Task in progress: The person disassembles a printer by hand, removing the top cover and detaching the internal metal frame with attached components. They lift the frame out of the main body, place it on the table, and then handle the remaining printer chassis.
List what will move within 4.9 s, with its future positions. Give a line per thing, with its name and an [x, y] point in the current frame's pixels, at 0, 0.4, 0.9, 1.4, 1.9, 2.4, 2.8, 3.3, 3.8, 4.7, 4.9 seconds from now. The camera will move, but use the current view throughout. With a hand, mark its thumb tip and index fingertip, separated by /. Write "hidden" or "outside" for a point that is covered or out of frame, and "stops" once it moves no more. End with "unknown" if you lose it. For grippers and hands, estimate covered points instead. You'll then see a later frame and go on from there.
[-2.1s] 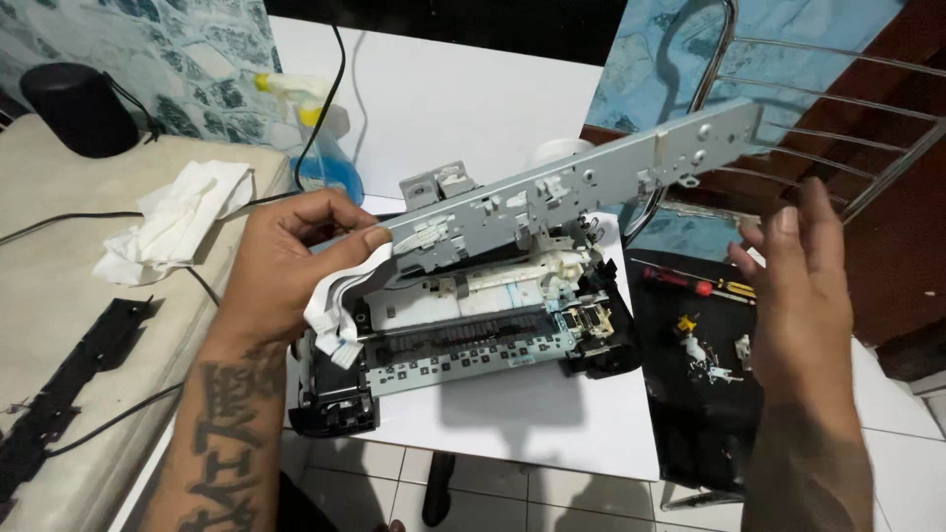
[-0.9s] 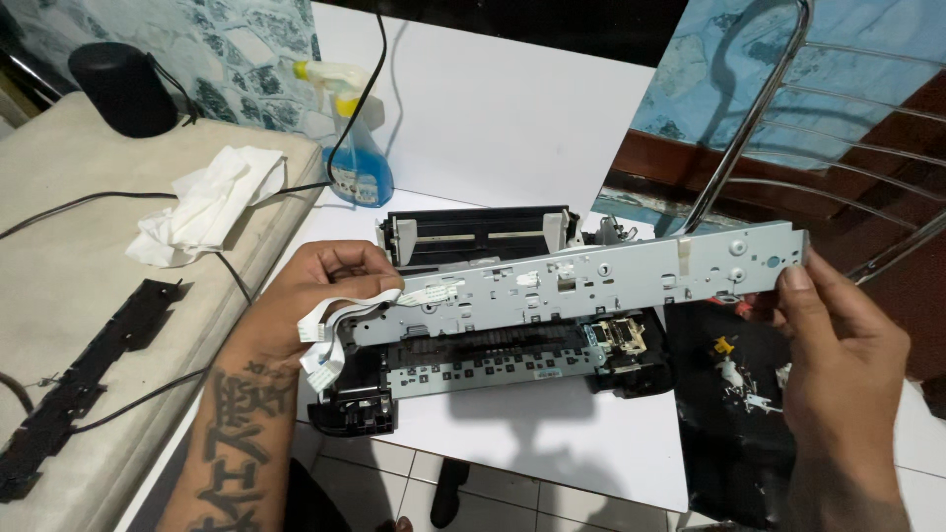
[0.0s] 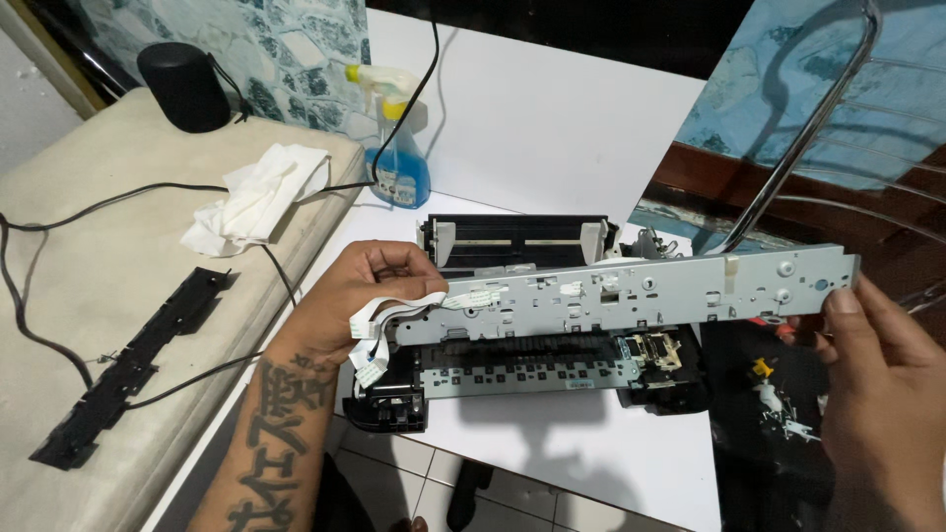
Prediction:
grey metal printer frame with ink carriage and ribbon cable: [621, 297] [611, 299] [594, 300] [594, 300] [594, 299] [623, 295] [634, 281] [641, 263] [716, 294] stops
left hand: [438, 287]/[441, 288] [434, 291]/[428, 295] [412, 286]/[418, 292] [412, 286]/[420, 292] [412, 290]/[420, 289] [448, 291]/[439, 291] [458, 288]/[445, 292] [535, 336]/[529, 332] [599, 404]/[587, 385] [602, 397]/[592, 384] [613, 403]/[594, 395]
right hand: [836, 292]/[829, 261] [834, 299]/[839, 278] [833, 303]/[833, 265] [830, 303]/[832, 267] [831, 302]/[832, 264] [842, 299]/[853, 256] [832, 287]/[792, 287] [732, 306]/[691, 274] [742, 309]/[721, 331] [702, 304]/[711, 328] [694, 311]/[716, 332]

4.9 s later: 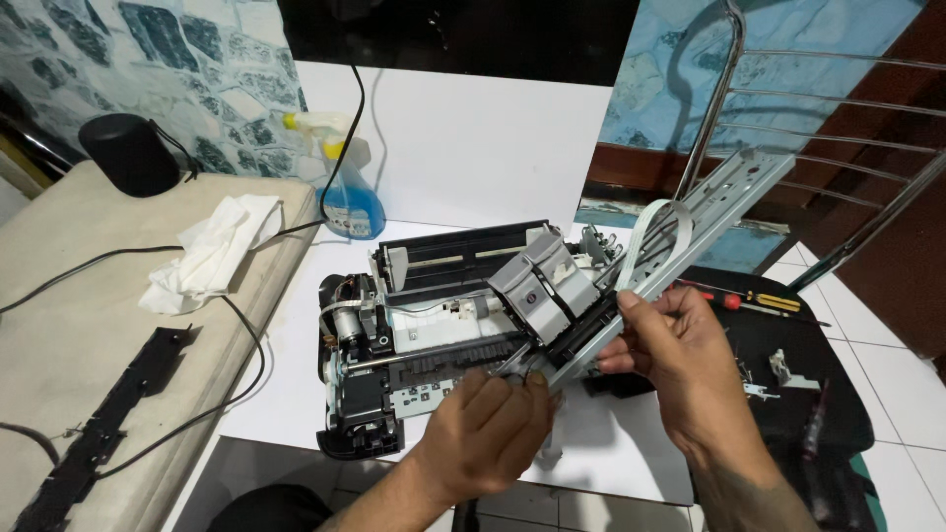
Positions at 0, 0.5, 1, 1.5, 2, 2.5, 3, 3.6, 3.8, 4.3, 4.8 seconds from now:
grey metal printer frame with ink carriage and ribbon cable: [636, 276] [621, 274] [625, 279] [615, 285] [638, 284] [658, 283] [676, 273] [702, 275] [725, 277] [783, 301] [777, 306]
left hand: [557, 391]/[541, 386] [550, 384]/[546, 381] [555, 382]/[549, 392] [563, 408]/[551, 414] [607, 461]/[568, 372] [218, 299]/[347, 213] [269, 266]/[414, 216] [429, 206]/[413, 256] [477, 243]/[467, 196] [489, 287]/[480, 261] [488, 288]/[474, 253]
right hand: [627, 295]/[651, 311] [621, 303]/[623, 308] [602, 316]/[616, 344] [603, 318]/[609, 333] [631, 308]/[644, 329] [646, 305]/[656, 316] [665, 302]/[690, 326] [697, 299]/[716, 317] [718, 296]/[737, 325] [797, 308]/[821, 330] [811, 301]/[837, 328]

